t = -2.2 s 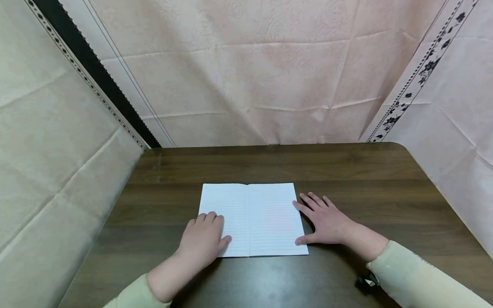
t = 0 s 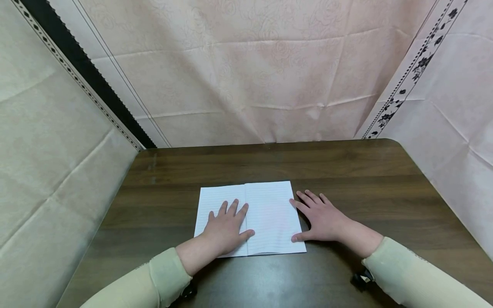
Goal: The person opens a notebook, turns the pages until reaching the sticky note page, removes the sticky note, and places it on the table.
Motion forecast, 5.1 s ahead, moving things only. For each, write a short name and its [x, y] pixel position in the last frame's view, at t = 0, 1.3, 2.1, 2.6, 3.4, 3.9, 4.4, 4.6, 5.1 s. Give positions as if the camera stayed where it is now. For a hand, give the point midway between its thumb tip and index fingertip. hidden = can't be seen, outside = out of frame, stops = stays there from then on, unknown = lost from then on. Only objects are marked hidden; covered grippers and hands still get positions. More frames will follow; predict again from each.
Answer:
left hand: [249, 218] [265, 245] [263, 243] [262, 242] [258, 242] [248, 238] [229, 235] [216, 235] [206, 237]

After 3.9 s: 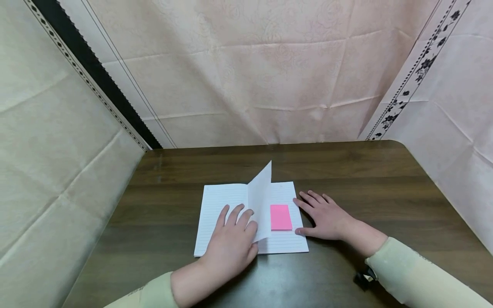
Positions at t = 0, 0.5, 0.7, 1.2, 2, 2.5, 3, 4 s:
left hand: [251, 236] [231, 233] [220, 232] [209, 234] [195, 245] [195, 249] [195, 251] [235, 221]

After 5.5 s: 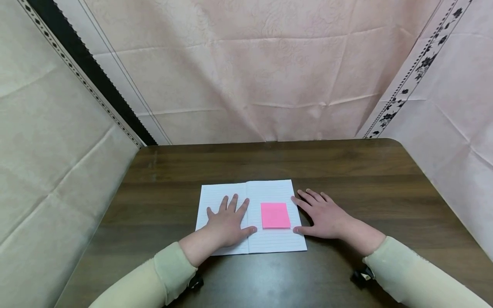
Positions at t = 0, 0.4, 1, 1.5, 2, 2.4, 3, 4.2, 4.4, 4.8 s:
pink sticky note: [276, 216] [276, 216] [276, 216] [276, 216] [271, 216] [270, 216] [270, 213] [276, 200] [278, 197] [284, 194]

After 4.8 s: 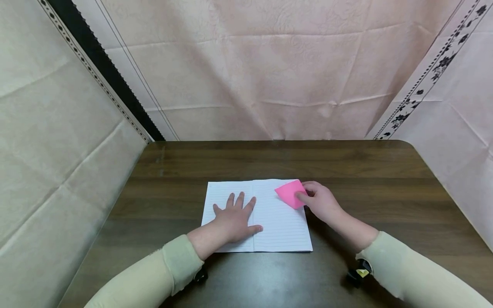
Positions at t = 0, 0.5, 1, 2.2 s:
pink sticky note: [291, 193] [299, 187] [308, 185] [322, 194]
right hand: [294, 193] [302, 186] [311, 184] [328, 198]

